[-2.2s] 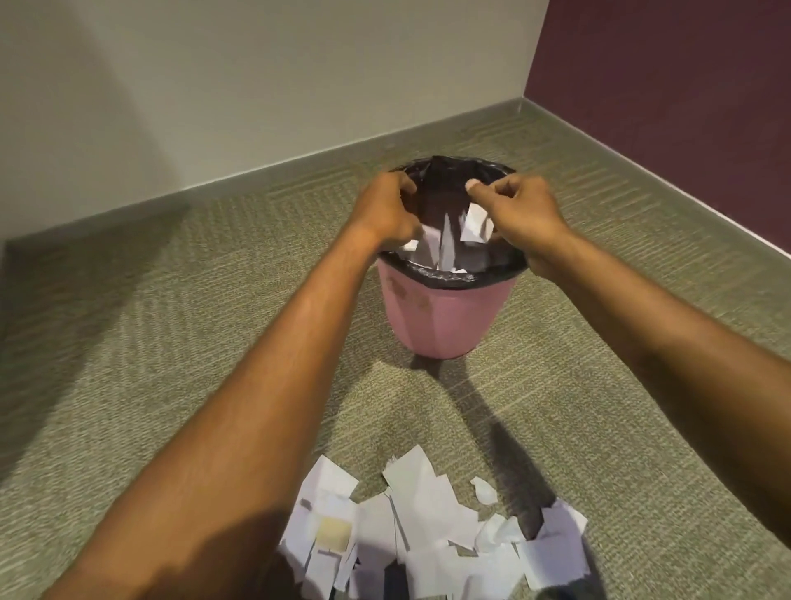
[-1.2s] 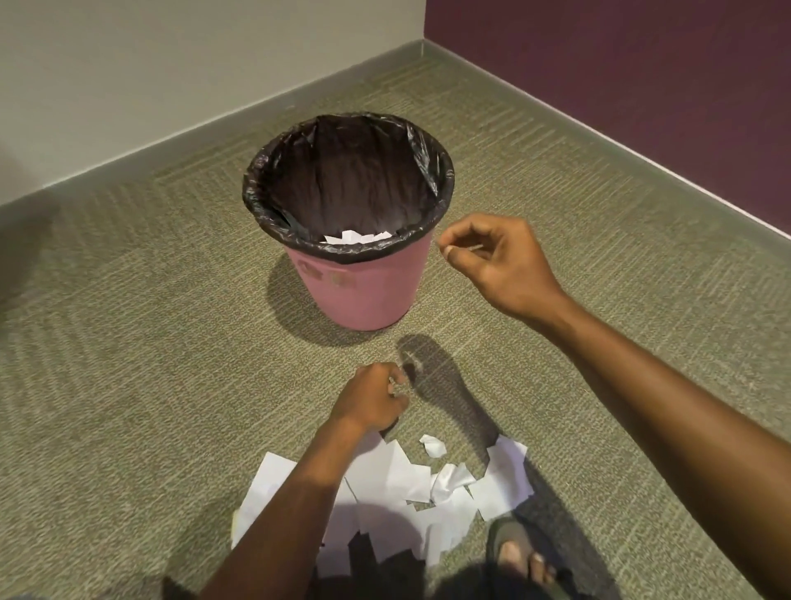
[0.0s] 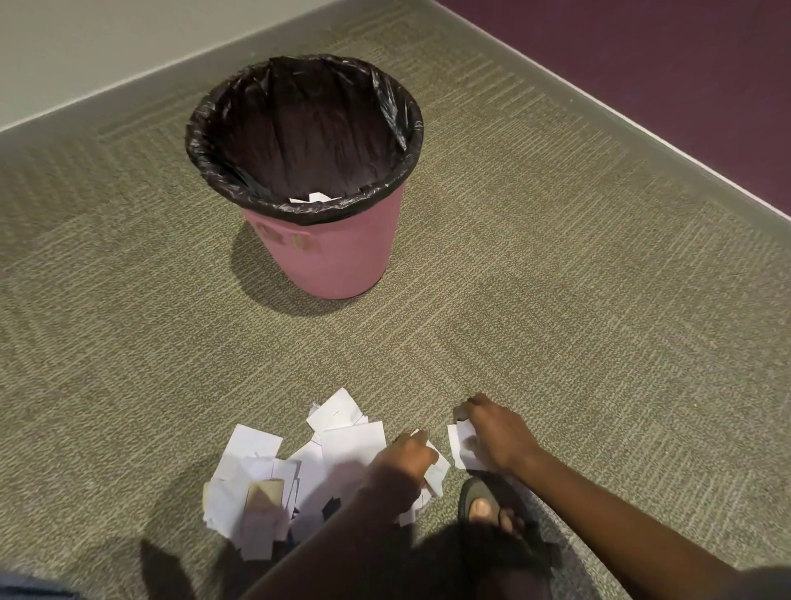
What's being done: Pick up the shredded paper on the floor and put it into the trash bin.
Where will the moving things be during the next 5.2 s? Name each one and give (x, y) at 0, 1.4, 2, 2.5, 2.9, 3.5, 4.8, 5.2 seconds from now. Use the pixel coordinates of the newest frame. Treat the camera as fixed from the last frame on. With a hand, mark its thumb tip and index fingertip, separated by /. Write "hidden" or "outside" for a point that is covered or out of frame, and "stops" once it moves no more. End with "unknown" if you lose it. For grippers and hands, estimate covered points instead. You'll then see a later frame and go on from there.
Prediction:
handful of white paper scraps: (431, 465) (278, 171) hidden hidden hidden hidden hidden hidden
handful of white paper scraps: (465, 445) (331, 136) hidden hidden hidden hidden hidden hidden
bunch of white and tan paper scraps: (297, 470) (297, 470) (297, 470) (292, 469) (297, 478) (290, 475) (275, 493) (295, 489)
left hand: (420, 473)/(427, 457) (291, 152)/(273, 138) (229, 236)/(233, 278) (275, 475)/(245, 416) (263, 472)/(255, 422) (260, 443)/(256, 437) (206, 282)/(205, 308) (283, 523)/(283, 441)
right hand: (468, 435)/(458, 409) (344, 128)/(348, 125) (297, 230)/(289, 238) (338, 429)/(315, 381) (340, 449)/(300, 411) (325, 419)/(321, 411) (313, 168)/(302, 164) (335, 472)/(307, 427)

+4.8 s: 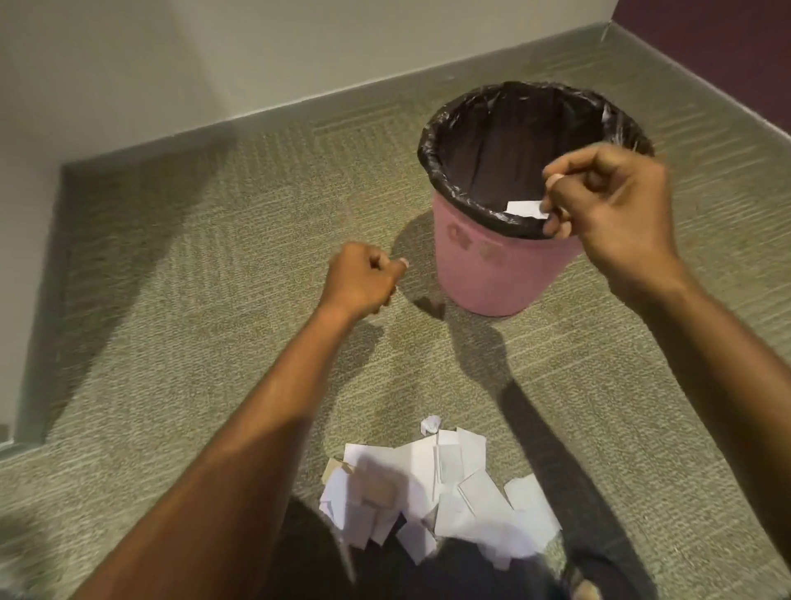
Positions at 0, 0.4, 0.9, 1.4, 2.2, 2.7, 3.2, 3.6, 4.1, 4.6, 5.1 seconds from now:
bunch of white and tan paper scraps: (405, 475) (411, 479) (407, 481) (417, 456) (450, 367) (506, 222) (532, 153) (536, 207) stops
handful of white paper scraps: hidden hidden hidden hidden (434, 462) (434, 462) (434, 462) (434, 462) (441, 468) (435, 477) (434, 428)
handful of white paper scraps: hidden hidden hidden hidden (484, 521) (484, 521) (484, 521) (484, 521) (481, 521) (458, 523) (467, 450)
left hand: (401, 264)/(391, 286) (388, 506)/(402, 430) (371, 478)/(391, 438) (396, 441)/(379, 428) (428, 350)/(423, 345) (453, 193)/(454, 180) (488, 130)/(482, 122) (445, 244)/(433, 260) (428, 538)/(442, 451) (420, 458)/(444, 435) (427, 407)/(434, 393)
right hand: (553, 184)/(544, 178) (448, 480)/(428, 425) (454, 470)/(433, 430) (464, 441)/(458, 434) (483, 361)/(491, 358) (549, 216)/(567, 203) (573, 125)/(588, 112) (548, 214)/(545, 210) (496, 549)/(493, 459) (487, 535)/(466, 499) (494, 454)/(467, 443)

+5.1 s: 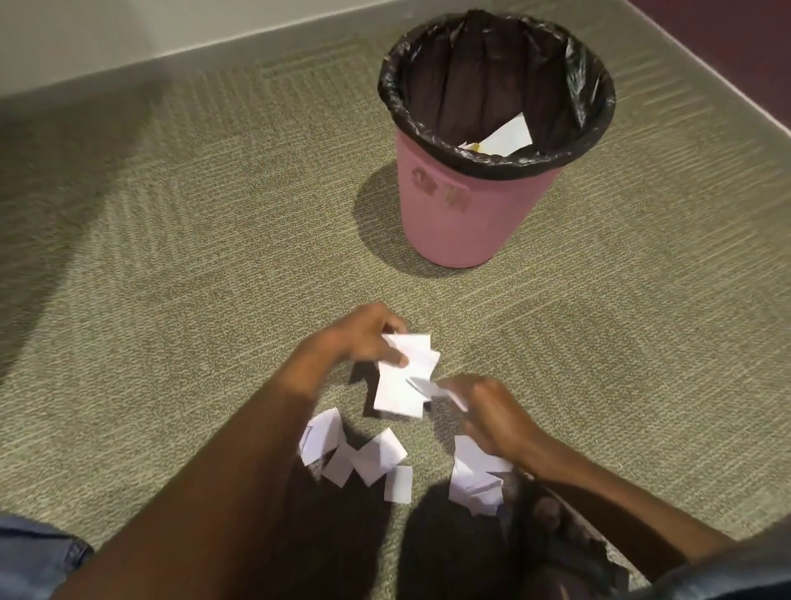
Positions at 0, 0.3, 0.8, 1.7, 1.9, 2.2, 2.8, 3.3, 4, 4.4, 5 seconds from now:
handful of white paper scraps: (405, 371) (420, 131) (459, 127) hidden hidden hidden hidden hidden hidden hidden hidden
handful of white paper scraps: (438, 392) (527, 187) (530, 126) hidden hidden hidden hidden hidden hidden hidden hidden
handful of white paper scraps: (381, 461) (381, 461) (381, 461) (398, 470) (400, 470) (412, 474) (425, 485) (430, 487) (428, 246) (488, 70) hidden
handful of white paper scraps: (476, 490) (476, 490) (476, 490) (464, 482) (463, 477) (458, 479) (465, 485) (474, 488) (493, 294) (535, 106) hidden
left hand: (398, 356)/(404, 342) (397, 135)/(396, 114) (475, 56)/(441, 40) (397, 468)/(395, 406) (386, 495)/(387, 442) (397, 468)/(405, 457) (405, 456)/(421, 444) (418, 473)/(437, 450) (424, 240)/(430, 225) (479, 68)/(472, 48) (415, 122)/(408, 126)
right hand: (462, 395)/(437, 387) (514, 215)/(510, 193) (542, 97)/(565, 73) (480, 480)/(450, 429) (478, 475)/(474, 466) (467, 470)/(445, 438) (454, 479)/(438, 455) (467, 468)/(457, 467) (485, 265)/(490, 263) (541, 83)/(553, 89) (468, 276)/(465, 277)

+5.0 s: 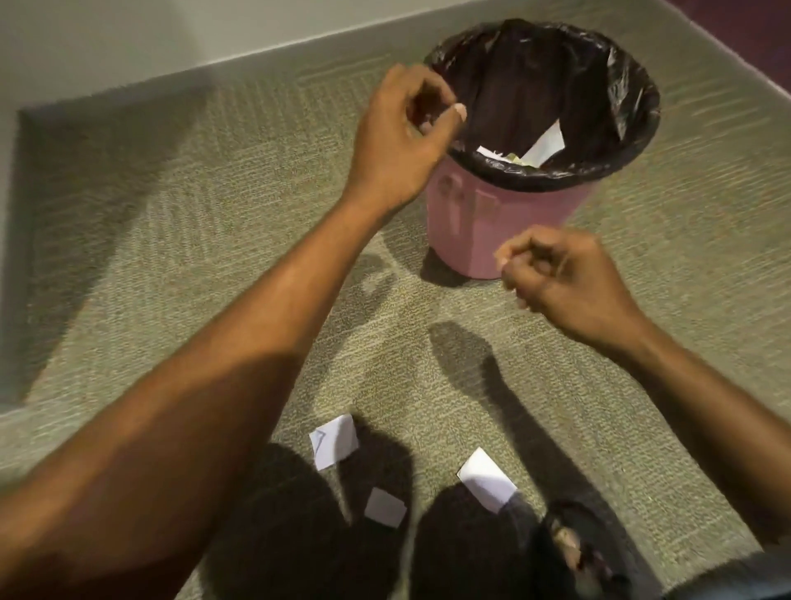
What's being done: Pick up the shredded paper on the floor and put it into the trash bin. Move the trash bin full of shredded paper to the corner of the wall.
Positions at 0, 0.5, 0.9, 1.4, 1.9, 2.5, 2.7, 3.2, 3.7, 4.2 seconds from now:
white paper scrap with pen mark: (334, 442) hidden hidden hidden (394, 276) (503, 95) (514, 129) hidden hidden hidden
white rectangular paper scrap: (487, 480) (461, 472) (426, 474) (384, 476) (419, 412) (568, 61) (551, 136) hidden hidden hidden
small square paper scrap: (386, 507) (386, 507) (386, 507) (374, 505) (415, 416) (567, 61) hidden hidden hidden hidden
left hand: (447, 123)/(440, 127) (387, 459)/(381, 381) (329, 428)/(357, 391) (341, 419)/(355, 407) (391, 266)/(403, 250) (500, 44)/(504, 44) (500, 42)/(505, 49) (474, 53)/(470, 62) (469, 84)/(447, 65) (425, 88)/(427, 92)
right hand: (494, 284)/(492, 286) (487, 506)/(470, 476) (468, 458)/(428, 428) (394, 503)/(398, 496) (425, 417)/(439, 421) (566, 76)/(581, 81) (566, 95)/(562, 80) (577, 103)/(572, 96) (597, 105)/(619, 89) (648, 93)/(640, 95)

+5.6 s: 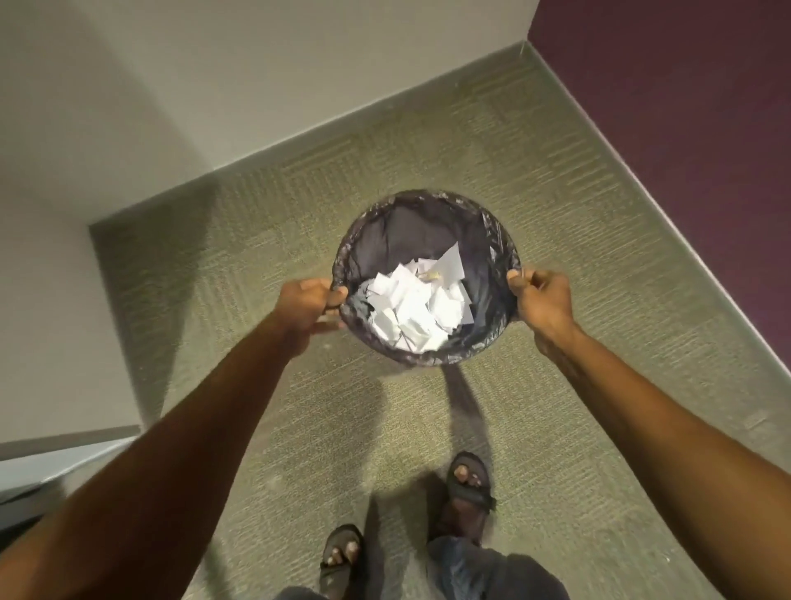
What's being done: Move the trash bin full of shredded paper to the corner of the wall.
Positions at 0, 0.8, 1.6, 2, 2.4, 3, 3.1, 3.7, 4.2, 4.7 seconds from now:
pink trash bin with black liner: (426, 278) (498, 257) outside outside outside outside outside (538, 28) (534, 44) (541, 17)
left hand: (344, 293)/(345, 294) (269, 303)/(296, 296) outside outside outside outside outside (494, 23)/(492, 21) (496, 36)/(495, 32) (529, 19)/(522, 10)
right hand: (516, 273)/(509, 288) (718, 215)/(721, 258) outside outside outside outside outside (584, 48)/(586, 59) (573, 71)/(579, 76) (553, 19)/(563, 24)

